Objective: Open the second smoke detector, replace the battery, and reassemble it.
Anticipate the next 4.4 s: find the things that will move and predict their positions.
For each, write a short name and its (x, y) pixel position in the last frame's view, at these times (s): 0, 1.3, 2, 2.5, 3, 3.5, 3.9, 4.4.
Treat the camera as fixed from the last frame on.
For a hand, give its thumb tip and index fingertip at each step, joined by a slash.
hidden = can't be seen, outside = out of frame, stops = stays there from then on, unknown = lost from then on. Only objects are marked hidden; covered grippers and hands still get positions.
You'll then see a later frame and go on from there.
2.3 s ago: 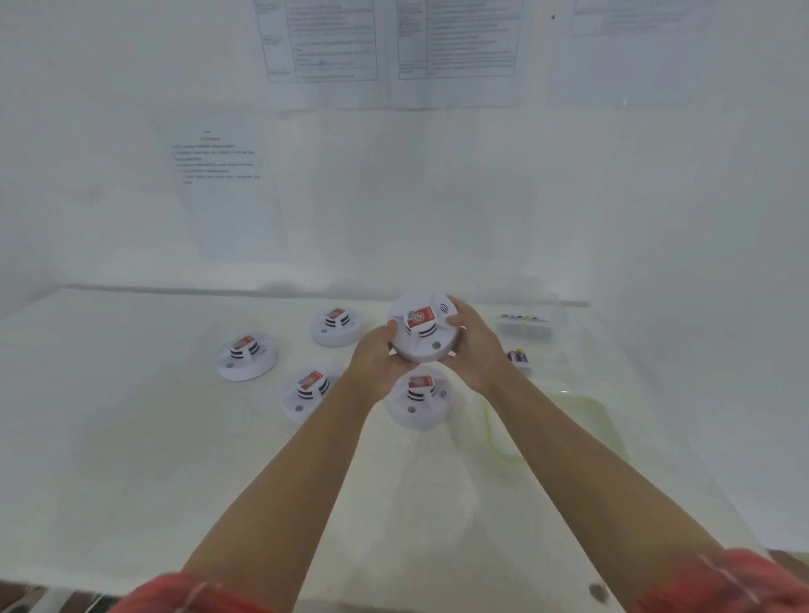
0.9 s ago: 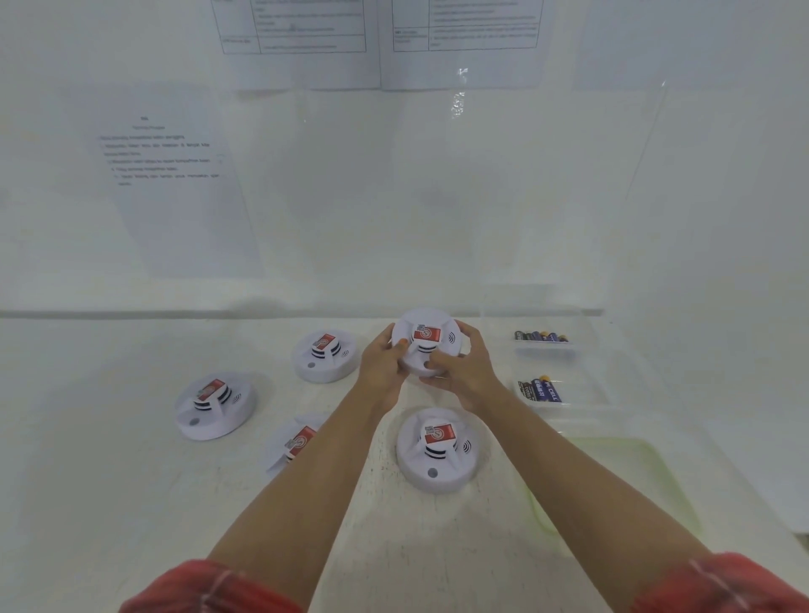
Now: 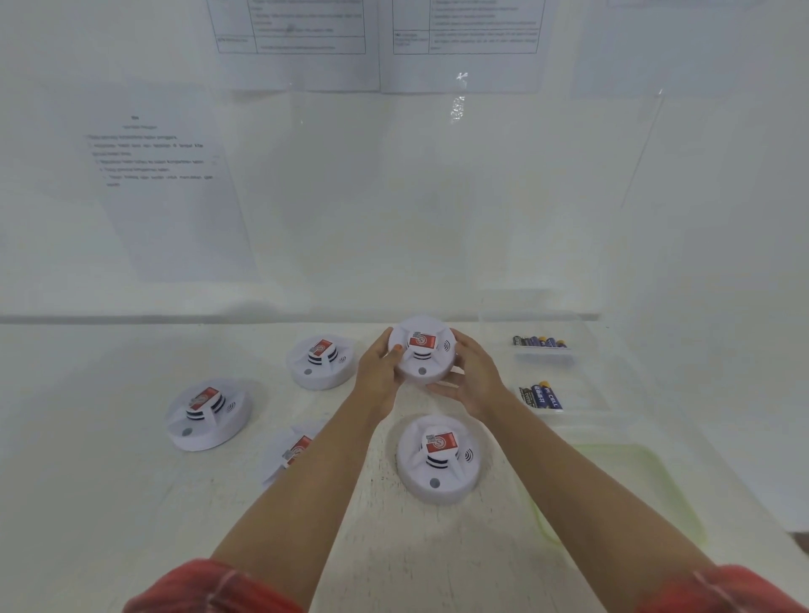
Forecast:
left hand: (405, 345)/(413, 332) (399, 347)/(402, 333) (399, 347)/(405, 332) (400, 346)/(413, 333) (402, 349)/(416, 337) (398, 348)/(409, 336) (403, 348)/(410, 340) (399, 347)/(393, 338)

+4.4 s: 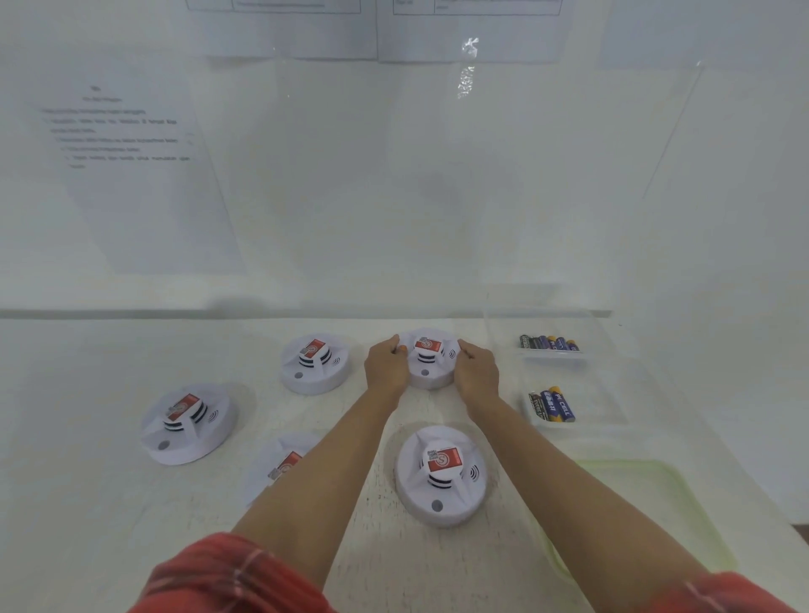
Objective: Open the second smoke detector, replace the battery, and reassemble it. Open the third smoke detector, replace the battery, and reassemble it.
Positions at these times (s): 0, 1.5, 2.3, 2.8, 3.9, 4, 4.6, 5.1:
white smoke detector: (315, 361) (313, 364) (462, 272) (543, 321) (549, 348) (550, 351) (536, 351) (527, 360)
white mounting plate: hidden hidden (471, 270) (548, 318) (558, 346) (558, 349) (552, 352) (590, 323)
left hand: (398, 348)/(391, 337) (304, 359)/(297, 367) (442, 252)/(474, 262) (529, 289)/(573, 295) (543, 324)/(566, 334) (542, 324)/(563, 333) (541, 321)/(559, 334) (521, 330)/(548, 340)
right hand: (462, 356)/(449, 344) (314, 361)/(321, 366) (461, 289)/(476, 237) (549, 340)/(559, 284) (562, 378)/(574, 340) (563, 380)/(574, 343) (549, 385)/(553, 340) (599, 361)/(583, 303)

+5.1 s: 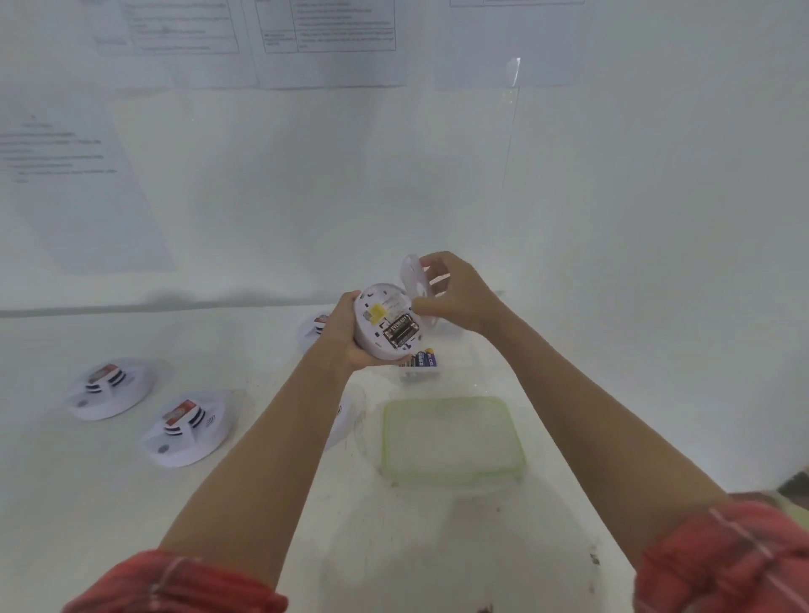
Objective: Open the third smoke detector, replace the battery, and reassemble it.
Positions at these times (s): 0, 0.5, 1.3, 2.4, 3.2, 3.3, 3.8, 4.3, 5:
white smoke detector: (387, 321) (336, 373) (380, 328) (390, 292) (385, 298) (386, 298) (390, 295) (400, 300) (390, 288)
white mounting plate: (416, 283) (426, 424) (448, 437) stops
black AA battery: (398, 327) (347, 382) (396, 331) (407, 294) (438, 360) stops
black AA battery: (404, 335) (354, 390) hidden hidden (401, 303) (401, 302) (410, 297) (420, 303) (450, 351)
left hand: (375, 296)/(399, 303) (315, 343)/(348, 346) (354, 301)/(394, 301) (369, 270)/(402, 273) (362, 278)/(390, 276) (362, 278)/(390, 276) (370, 272)/(394, 271) (386, 272)/(404, 279) (365, 262)/(388, 260)
right hand: (408, 308)/(413, 269) (435, 455)/(421, 410) (387, 345)/(399, 318) (397, 313)/(406, 291) (442, 366)/(435, 344) (438, 330)/(435, 319) (400, 307)/(414, 309) (406, 314)/(424, 303) (451, 356)/(450, 345)

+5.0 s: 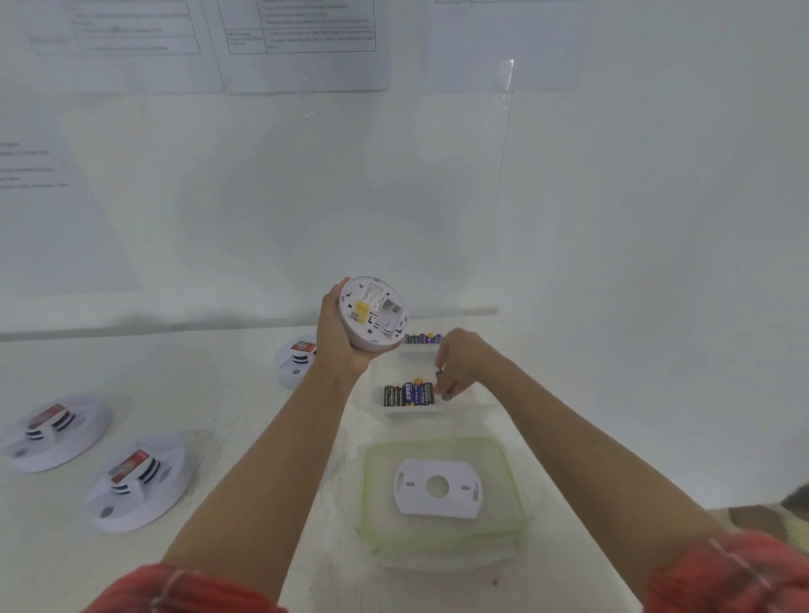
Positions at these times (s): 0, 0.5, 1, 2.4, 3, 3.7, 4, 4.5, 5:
white smoke detector: (373, 313) (357, 320) (345, 307) (354, 342) (363, 354) (364, 307) (351, 295) (353, 302) (350, 302)
black and red AA battery: hidden hidden (412, 344) (370, 345) (378, 360) (373, 308) (360, 297) stops
black and red AA battery: hidden hidden hidden hidden hidden (413, 339) (413, 339) (414, 341) (407, 277)
left hand: (345, 285)/(370, 283) (332, 289)/(358, 290) (322, 279)/(346, 278) (329, 310)/(362, 316) (338, 319)/(368, 327) (337, 279)/(362, 282) (326, 269)/(351, 269) (329, 275)/(350, 275) (326, 276)/(351, 275)
right hand: (441, 388)/(441, 373) (432, 369)/(435, 363) (402, 344)/(406, 332) (357, 360)/(373, 341) (368, 380)/(385, 357) (386, 305)/(385, 294) (413, 336)/(412, 319) (414, 342)/(411, 331) (391, 301)/(406, 279)

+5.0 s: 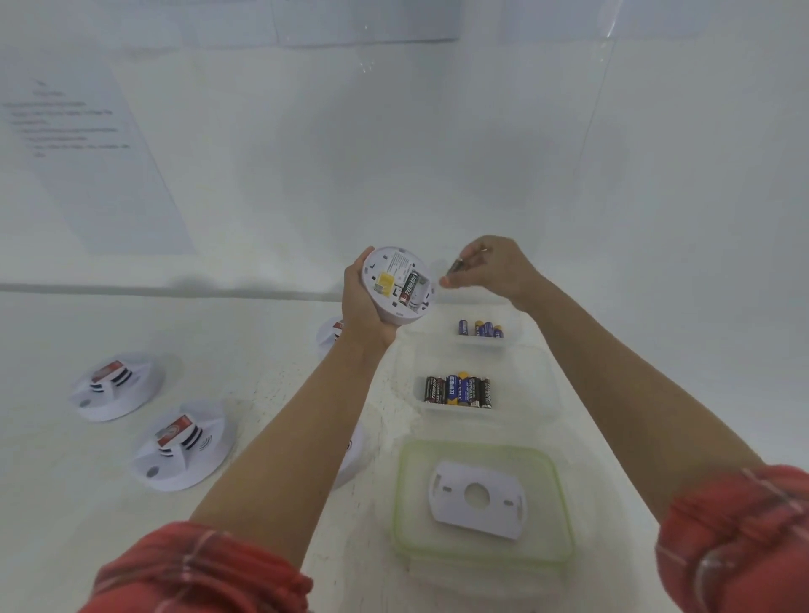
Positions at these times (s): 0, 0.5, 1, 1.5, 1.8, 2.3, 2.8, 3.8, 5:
white smoke detector: (397, 284) (404, 307) (396, 324) (383, 375) (375, 432) (405, 445) (412, 434) (404, 445) (405, 414)
white mounting plate: (477, 498) (477, 498) (477, 498) (477, 498) (467, 494) (428, 458) (428, 442) (418, 431) (419, 416)
black and red AA battery: (408, 287) (415, 309) (411, 328) (397, 381) (391, 438) hidden hidden hidden hidden
black and red AA battery: (463, 263) (431, 313) (420, 344) (403, 405) (399, 475) hidden hidden hidden hidden
left hand: (374, 254)/(400, 255) (379, 274)/(412, 279) (367, 292)/(397, 301) (347, 340)/(375, 336) (346, 389)/(378, 395) (370, 397)/(416, 397) (384, 381)/(427, 390) (372, 380)/(410, 422) (379, 379)/(388, 372)
right hand: (442, 287)/(460, 264) (421, 323)/(438, 296) (423, 338)/(425, 317) (469, 489)/(462, 451) (471, 533)/(457, 472) (416, 493)/(404, 427) (416, 478)/(400, 414) (404, 471)/(415, 393) (399, 430)/(420, 388)

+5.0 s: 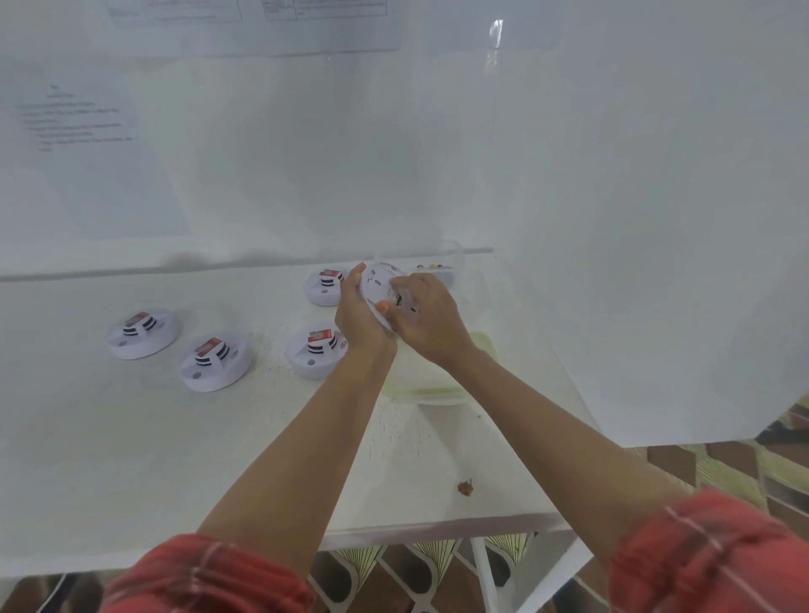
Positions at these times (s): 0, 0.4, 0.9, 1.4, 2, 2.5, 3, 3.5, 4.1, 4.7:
white smoke detector: (384, 294) (390, 268) (379, 268) (310, 276) (245, 272) (249, 280) stops
left hand: (365, 273)/(370, 266) (377, 233)/(402, 237) (359, 268)/(365, 256) (275, 260)/(284, 258) (230, 271)/(243, 263) (233, 278)/(247, 272) (232, 280)/(247, 274) (233, 277)/(240, 263) stops
right hand: (381, 302)/(392, 282) (389, 271)/(390, 246) (394, 258)/(393, 247) (305, 289)/(312, 255) (226, 282)/(256, 265) (226, 288)/(262, 273) (229, 289)/(260, 271) (255, 262)/(258, 266) (259, 280)/(264, 266) (262, 289)/(268, 267)

